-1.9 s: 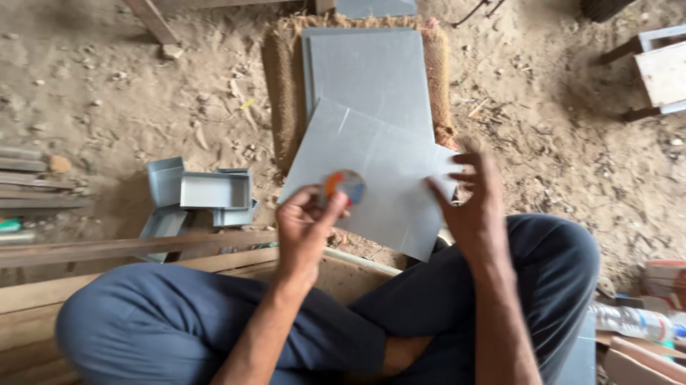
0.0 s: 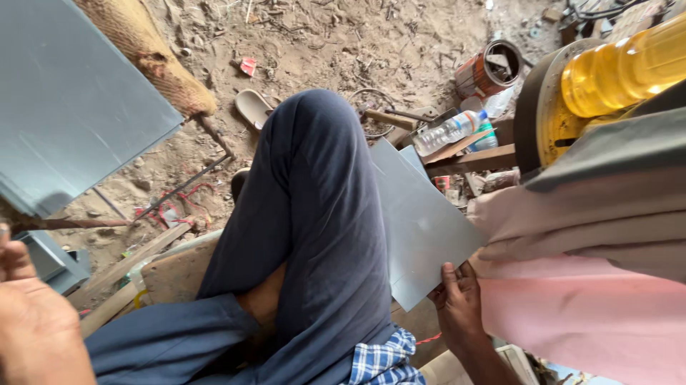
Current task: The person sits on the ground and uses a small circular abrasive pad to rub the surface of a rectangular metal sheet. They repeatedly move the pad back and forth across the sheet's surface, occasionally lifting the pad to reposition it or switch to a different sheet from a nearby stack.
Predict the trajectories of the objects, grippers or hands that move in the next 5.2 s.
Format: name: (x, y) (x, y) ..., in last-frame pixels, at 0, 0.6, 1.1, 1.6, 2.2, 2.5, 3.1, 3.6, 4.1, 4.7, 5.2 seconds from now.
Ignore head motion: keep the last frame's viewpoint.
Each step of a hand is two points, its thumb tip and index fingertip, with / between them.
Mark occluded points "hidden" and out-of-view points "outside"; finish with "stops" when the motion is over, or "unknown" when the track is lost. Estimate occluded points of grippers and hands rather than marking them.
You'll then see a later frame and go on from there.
small orange and blue abrasive disc: hidden outside outside outside outside outside outside outside outside outside (5, 266)
rectangular grey metal sheet: (416, 222) (406, 226) (406, 222) (408, 222) (402, 214) (391, 198) (382, 216) (397, 220) (372, 210) stops
scratched rectangular grey metal sheet: (54, 102) (54, 102) (54, 102) (54, 102) (54, 102) (54, 102) (54, 102) (54, 102) (54, 102) (54, 102) (71, 124)
right hand: (449, 264)/(447, 254) (441, 275)/(437, 284) (435, 275)/(435, 289) (434, 264)/(438, 283) (363, 197)/(368, 170) (350, 185)/(358, 156) (405, 164)/(425, 165) (400, 187)/(423, 196) (378, 177)/(409, 164) (117, 153)/(77, 85) (159, 210)/(93, 180)

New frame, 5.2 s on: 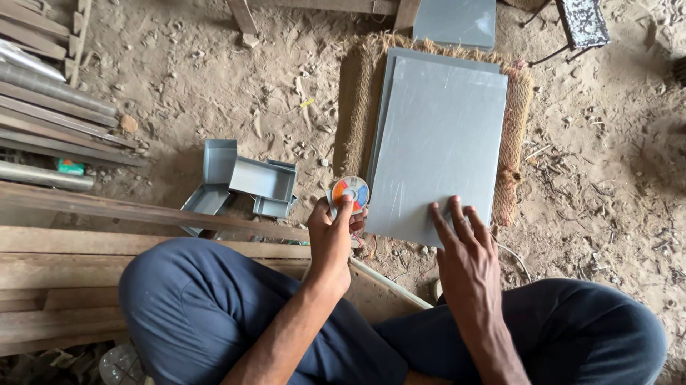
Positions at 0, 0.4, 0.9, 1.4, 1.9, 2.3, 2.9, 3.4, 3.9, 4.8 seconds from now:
small orange and blue abrasive disc: (349, 194) (357, 197) (360, 191) (381, 211) (381, 220) (367, 216) (335, 197) (335, 202) (334, 201) (346, 208)
scratched rectangular grey metal sheet: (439, 148) (432, 157) (437, 163) (429, 158) (418, 153) stops
small square metal piece: hidden hidden hidden (379, 211) (392, 215) (388, 223) (519, 183) (504, 186) (529, 201) (448, 209)
left hand: (348, 195)/(353, 198) (355, 200)/(358, 203) (359, 196)/(360, 206) (379, 217)/(379, 206) (382, 222)/(387, 207) (366, 219)/(377, 205) (327, 191)/(340, 188) (327, 200)/(343, 191) (329, 196)/(341, 194) (342, 190)/(353, 199)
right hand: (439, 248)/(439, 201) (441, 240)/(434, 199) (428, 245)/(478, 208) (389, 253)/(422, 194) (383, 250)/(410, 189) (381, 246)/(409, 203) (528, 189)/(537, 173) (509, 189)/(510, 181) (523, 208)/(526, 198) (443, 214)/(446, 195)

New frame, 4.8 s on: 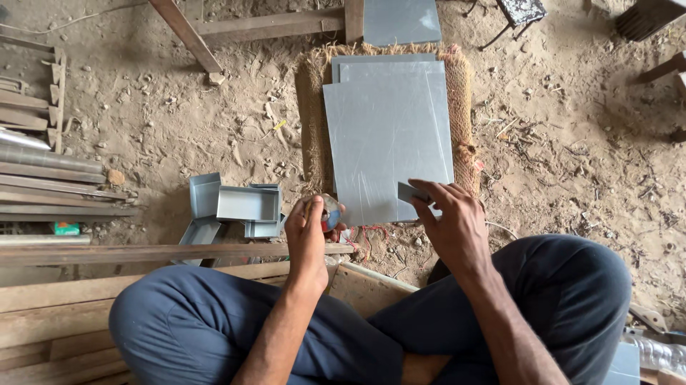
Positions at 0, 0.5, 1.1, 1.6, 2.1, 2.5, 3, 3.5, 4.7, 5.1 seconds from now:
small orange and blue abrasive disc: (324, 213) (328, 215) (324, 212) (326, 220) (329, 219) (337, 225) (345, 226) (348, 228) (341, 209) (350, 217)
scratched rectangular grey metal sheet: (384, 150) (384, 150) (384, 150) (384, 150) (384, 150) (390, 153) (402, 149) (398, 150) (400, 139) (400, 139)
small square metal piece: (413, 194) (415, 188) (413, 185) (398, 194) (401, 197) (401, 197) (401, 197) (401, 197) (402, 189) (403, 199)
left hand: (317, 197)/(330, 203) (318, 200)/(335, 205) (311, 201)/(330, 203) (311, 208)/(313, 202) (316, 207)/(326, 205) (325, 208)/(335, 207) (333, 210)/(347, 202) (331, 210)/(347, 201) (324, 200)/(332, 197) (336, 207)/(350, 207)
right hand: (416, 201)/(415, 183) (431, 192)/(430, 174) (427, 191)/(428, 176) (410, 200)/(410, 182) (425, 192)/(421, 177) (413, 196)/(411, 171) (428, 192)/(443, 159) (425, 185)/(452, 153) (399, 220)/(406, 169) (395, 228)/(405, 186)

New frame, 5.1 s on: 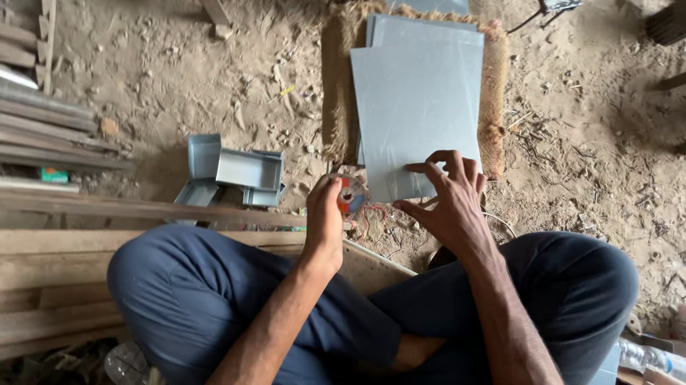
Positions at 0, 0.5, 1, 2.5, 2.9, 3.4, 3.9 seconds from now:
small orange and blue abrasive disc: (347, 196) (346, 199) (348, 201) (348, 200) (363, 194) (343, 193) (349, 198)
small square metal piece: (407, 184) (387, 187) (380, 188) stops
left hand: (334, 185)/(348, 185) (335, 184)/(350, 186) (338, 185)/(352, 189) (337, 183)/(350, 191) (354, 182)/(367, 187) (329, 179)/(340, 184) (337, 180)/(348, 188)
right hand: (393, 213)/(409, 170) (386, 213)/(398, 173) (381, 212)/(390, 175) (381, 214)/(390, 175) (395, 188)/(392, 158) (380, 212)/(391, 165) (385, 213)/(389, 170)

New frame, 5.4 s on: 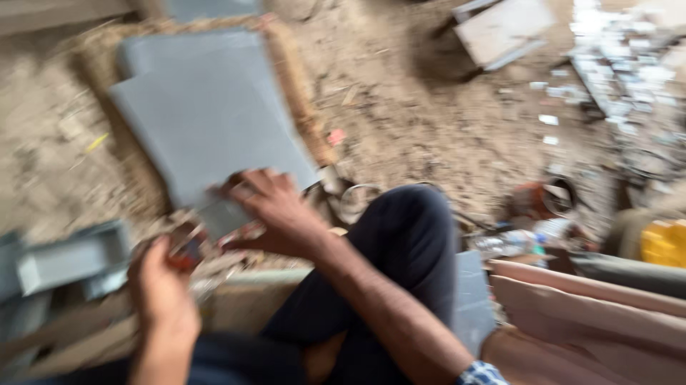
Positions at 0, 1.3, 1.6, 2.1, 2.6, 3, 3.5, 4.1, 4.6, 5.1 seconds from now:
small orange and blue abrasive disc: (184, 246) (257, 188) (242, 188) (228, 194) (223, 194) (221, 195) (217, 198) (234, 197) stops
small square metal piece: (222, 215) (215, 237) (204, 236) (202, 231) (195, 230) (193, 231) (195, 234) (207, 234) (218, 226) (217, 233)
left hand: (162, 237)/(173, 232) (185, 247)/(201, 253) (206, 222)/(208, 240) (206, 229)/(207, 227) (198, 230)/(174, 235) (197, 229)/(173, 240) (159, 239)/(173, 246) (156, 244)/(167, 237) (170, 242)/(190, 234) (158, 250)/(187, 235)
right hand: (230, 248)/(216, 188) (244, 191)/(256, 184) (228, 192)/(241, 182) (216, 194)/(215, 176) (209, 196)/(210, 173) (205, 196)/(205, 174) (208, 202)/(205, 171) (212, 261)/(196, 214) (229, 259)/(212, 215) (228, 258)/(209, 221)

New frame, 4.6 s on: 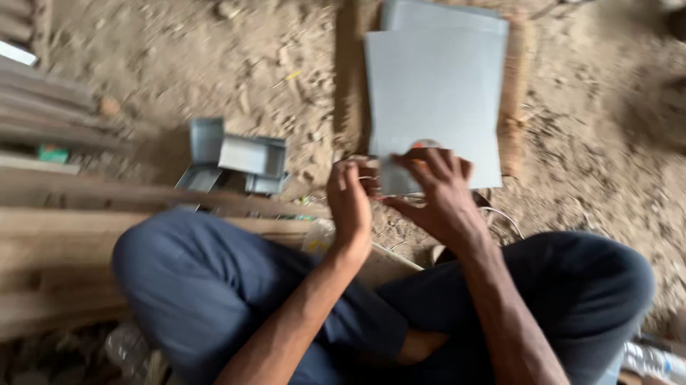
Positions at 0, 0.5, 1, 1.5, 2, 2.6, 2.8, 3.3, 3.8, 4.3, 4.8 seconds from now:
small orange and blue abrasive disc: (426, 153) (426, 153) (426, 153) (426, 153) (426, 153) (426, 153) (426, 153) (414, 165) (429, 173) hidden hidden
scratched rectangular grey metal sheet: (435, 110) (435, 110) (435, 110) (435, 110) (435, 110) (435, 110) (435, 110) (435, 110) (435, 110) (416, 124) (418, 109)
small square metal piece: (398, 176) (391, 181) (393, 181) (393, 182) (392, 183) (391, 183) (390, 182) (385, 185) stops
left hand: (348, 167)/(364, 170) (341, 169)/(364, 169) (334, 170)/(367, 173) (339, 171)/(360, 168) (344, 173)/(358, 171) (371, 176)/(371, 181) (392, 180)/(387, 189) (387, 182)/(382, 189) (385, 184)/(385, 188) (385, 183)/(382, 182) (387, 182)/(384, 182)
right hand: (389, 208)/(398, 165) (386, 208)/(390, 168) (387, 209)/(391, 170) (388, 210)/(391, 172) (387, 210)/(391, 172) (387, 210)/(390, 173) (390, 208)/(389, 173) (410, 180)/(422, 152) (425, 179)/(434, 152) (399, 208)/(412, 203) (403, 204)/(416, 203)

